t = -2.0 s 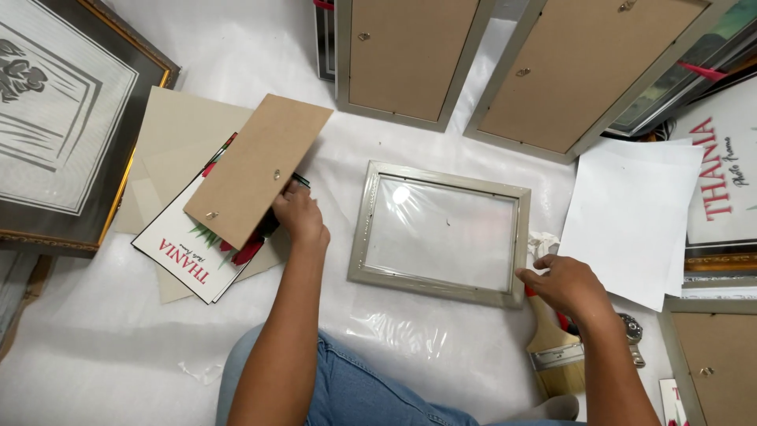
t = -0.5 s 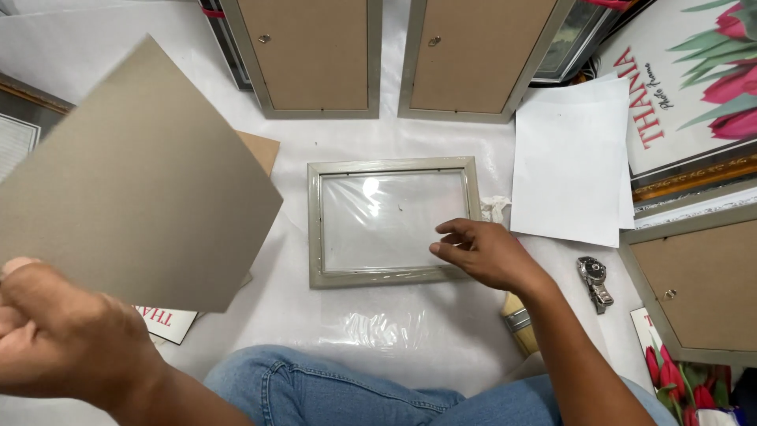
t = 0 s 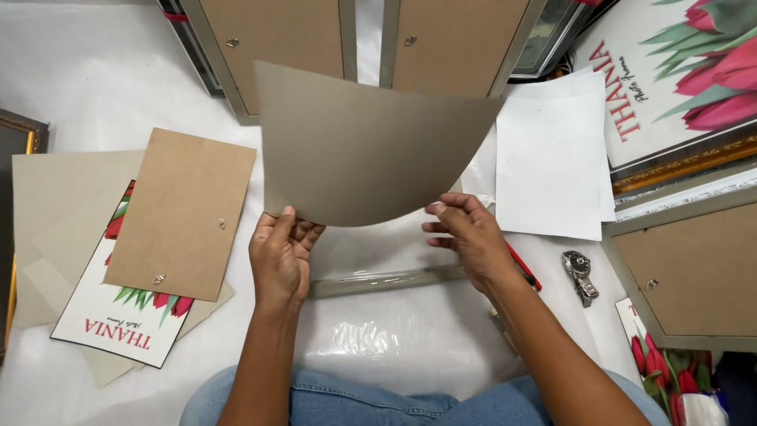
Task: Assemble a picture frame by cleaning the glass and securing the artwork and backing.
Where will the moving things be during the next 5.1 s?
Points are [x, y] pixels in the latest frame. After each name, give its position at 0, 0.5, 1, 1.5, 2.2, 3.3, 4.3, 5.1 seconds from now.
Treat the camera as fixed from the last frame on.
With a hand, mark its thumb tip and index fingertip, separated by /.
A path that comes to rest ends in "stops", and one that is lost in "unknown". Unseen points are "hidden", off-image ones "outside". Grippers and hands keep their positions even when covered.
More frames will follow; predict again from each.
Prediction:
gray picture frame: [381, 243] [381, 243] [381, 243] [381, 243] [374, 225] [375, 226] [402, 227] [415, 229]
gray-beige cardboard sheet: [369, 148] [360, 163] [387, 206] [383, 221] stops
clear plastic sheet: [364, 340] [364, 340] [364, 340] [364, 340] [364, 340] [364, 340] [396, 340] [398, 342]
left hand: [288, 211]/[290, 206] [296, 214]/[297, 212] [318, 234]/[311, 230] [310, 246]/[303, 243] [299, 247]/[280, 247] [311, 248]/[288, 247] [406, 358]/[407, 355] [392, 362]/[394, 337]
right hand: [439, 206]/[442, 198] [434, 213]/[457, 207] [462, 222]/[464, 197] [448, 239]/[461, 212] [467, 239]/[481, 228] [457, 235]/[472, 231] [454, 226]/[465, 210] [461, 221]/[465, 205]

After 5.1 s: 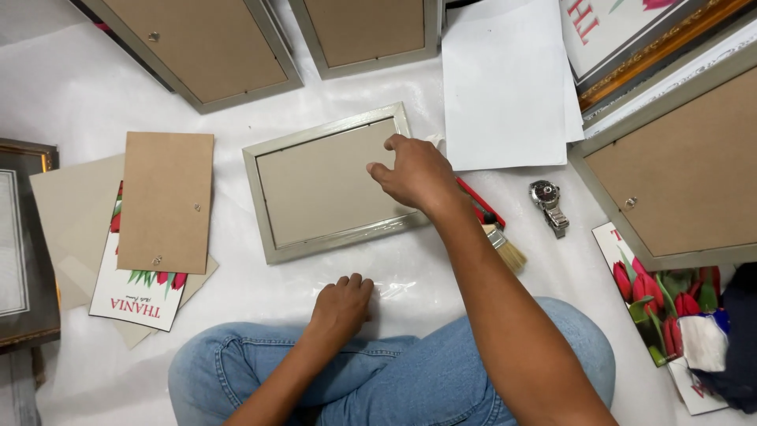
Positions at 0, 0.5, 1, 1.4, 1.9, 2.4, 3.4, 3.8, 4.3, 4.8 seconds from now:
gray picture frame: [334, 182] [336, 188] [322, 186] [322, 186] [328, 187] [321, 190] [331, 231] stops
gray-beige cardboard sheet: [334, 182] [334, 182] [334, 182] [334, 182] [338, 188] [329, 188] [337, 229] stops
clear plastic sheet: [369, 296] [331, 223] [328, 187] [323, 186] [330, 187] [322, 187] [331, 228] stops
left hand: [362, 315]/[361, 292] [318, 185]/[316, 184] [318, 197]/[306, 175] [340, 237]/[318, 210] [267, 205]/[252, 199] [255, 200]/[245, 208] [269, 238]/[254, 250] [258, 227]/[232, 213] [257, 204]/[237, 208] [265, 228]/[234, 195]
right hand: [380, 167]/[393, 150] [382, 165]/[397, 146] [378, 177]/[384, 167] [375, 219]/[372, 192] [405, 182]/[422, 159] [405, 185]/[419, 168] [389, 212]/[418, 217] [379, 202]/[399, 181] [375, 213]/[387, 189] [375, 217]/[384, 188]

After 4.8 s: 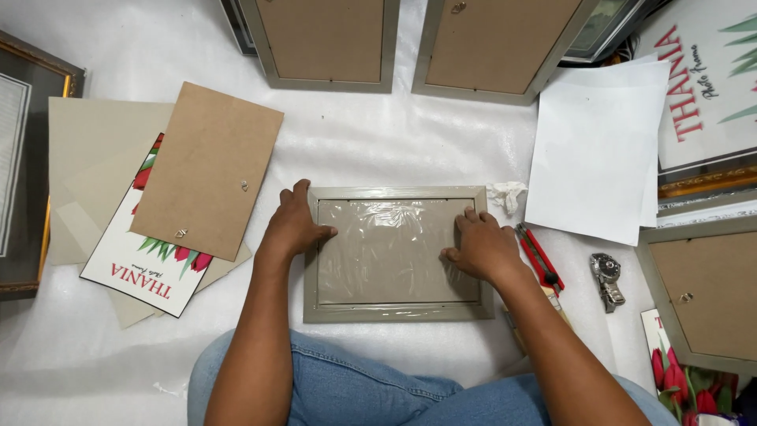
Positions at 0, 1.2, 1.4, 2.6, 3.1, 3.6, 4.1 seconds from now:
brown backing board with metal hangers: [209, 170] [209, 170] [209, 170] [204, 156] [204, 162] [205, 147] [372, 225]
left hand: [332, 231]/[304, 186] [399, 286]/[388, 223] [398, 276]/[390, 214] [226, 164]/[196, 184] [198, 197]/[199, 212] [178, 208]/[173, 208] [288, 244]/[289, 238]
right hand: [449, 249]/[459, 220] [447, 260]/[456, 213] [439, 271]/[438, 214] [426, 269]/[418, 220] [421, 266]/[418, 222] [426, 267]/[423, 222] [506, 203]/[484, 210]

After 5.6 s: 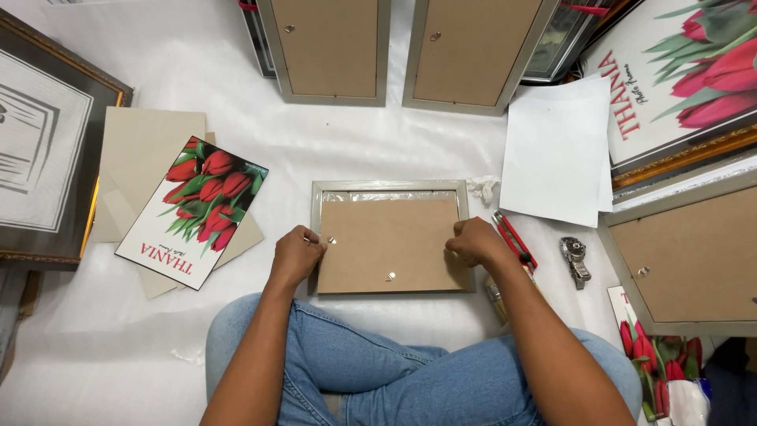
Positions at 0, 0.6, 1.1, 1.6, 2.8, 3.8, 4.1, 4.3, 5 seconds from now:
gray picture frame: [392, 237] [392, 237] [392, 237] [392, 237] [386, 237] [351, 211] [355, 217] [364, 223] [368, 225]
brown backing board with metal hangers: [390, 245] [389, 243] [388, 241] [389, 237] [508, 138] [479, 186] [460, 207] [458, 218] [421, 241]
gray-beige cardboard sheet: [380, 231] [380, 231] [380, 231] [380, 231] [380, 231] [349, 206] [351, 213] [362, 219] [349, 213]
clear plastic sheet: [390, 196] [390, 196] [390, 196] [390, 196] [390, 196] [339, 176] [340, 184] [351, 192] [328, 181]
left hand: [321, 249]/[316, 244] [321, 248]/[318, 241] [313, 250]/[319, 241] [320, 234]/[321, 238] [376, 211]/[355, 174] [322, 183]/[297, 177] [324, 195]/[301, 194] [333, 206]/[312, 213] [331, 210]/[312, 203]
right hand: [451, 251]/[458, 252] [457, 245]/[456, 236] [455, 237]/[460, 230] [449, 240]/[456, 236] [540, 142]/[528, 144] [524, 143]/[542, 172] [501, 165]/[503, 179] [489, 173]/[495, 186] [453, 222]/[460, 229]

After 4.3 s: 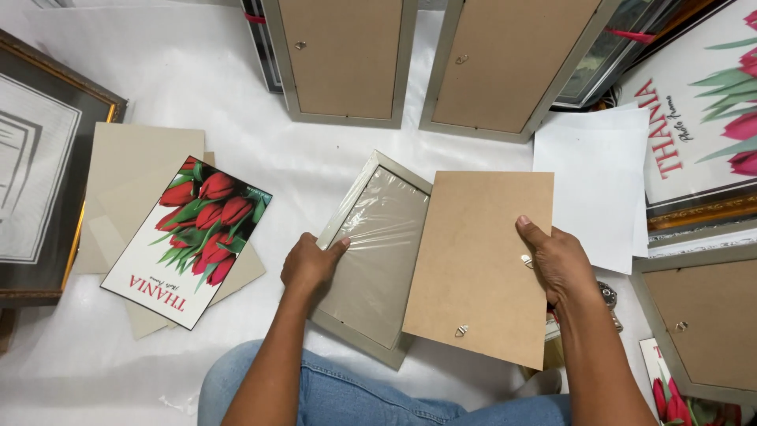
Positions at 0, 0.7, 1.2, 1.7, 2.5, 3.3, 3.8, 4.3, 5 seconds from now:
gray picture frame: [376, 258] [378, 260] [386, 255] [386, 259] [386, 259] [389, 261] [387, 259] [389, 261] [400, 254]
brown backing board with metal hangers: [483, 266] [440, 284] [436, 279] [425, 279] [407, 271] [400, 266] [396, 263] [391, 261] [400, 255]
gray-beige cardboard sheet: [376, 258] [362, 251] [364, 240] [362, 243] [360, 223] hidden hidden hidden hidden
clear plastic sheet: [376, 253] [351, 239] [340, 227] [332, 233] [332, 216] [335, 205] hidden hidden hidden
left hand: [346, 244]/[321, 247] [343, 248]/[321, 236] [343, 242]/[327, 229] [342, 248]/[327, 233] [353, 254]/[330, 234] [351, 255]/[333, 235] [348, 253]/[332, 233] [347, 251]/[333, 233] [369, 222]/[351, 223]
right hand: [522, 222]/[525, 233] [475, 266]/[481, 271] [455, 277]/[476, 278] [437, 276]/[465, 278] [430, 267]/[466, 260] [423, 272]/[450, 268] [425, 276]/[456, 256] [417, 285]/[444, 255] [459, 223]/[482, 211]

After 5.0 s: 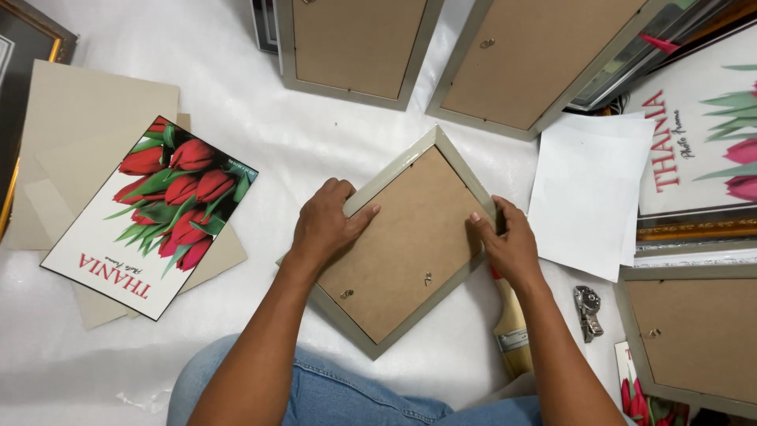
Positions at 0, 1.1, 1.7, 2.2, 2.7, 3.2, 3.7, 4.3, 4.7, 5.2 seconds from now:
gray picture frame: [400, 240] [406, 222] [406, 243] stops
brown backing board with metal hangers: [400, 241] [406, 223] [407, 243] stops
left hand: [374, 206]/[352, 204] [359, 212]/[314, 198] [346, 212]/[315, 197] [347, 224]/[311, 194] [394, 290]/[382, 224] [356, 301]/[371, 248] [347, 294]/[372, 238] [353, 276]/[361, 252] [348, 282]/[366, 252] [334, 281]/[347, 245]
right hand: [471, 215]/[493, 203] [484, 237]/[500, 242] [484, 256]/[499, 288] [474, 259]/[486, 241] [470, 315]/[480, 269] [461, 308]/[453, 285] [455, 278]/[444, 264] [427, 310]/[416, 302] [401, 335]/[392, 306] [396, 340]/[389, 301]

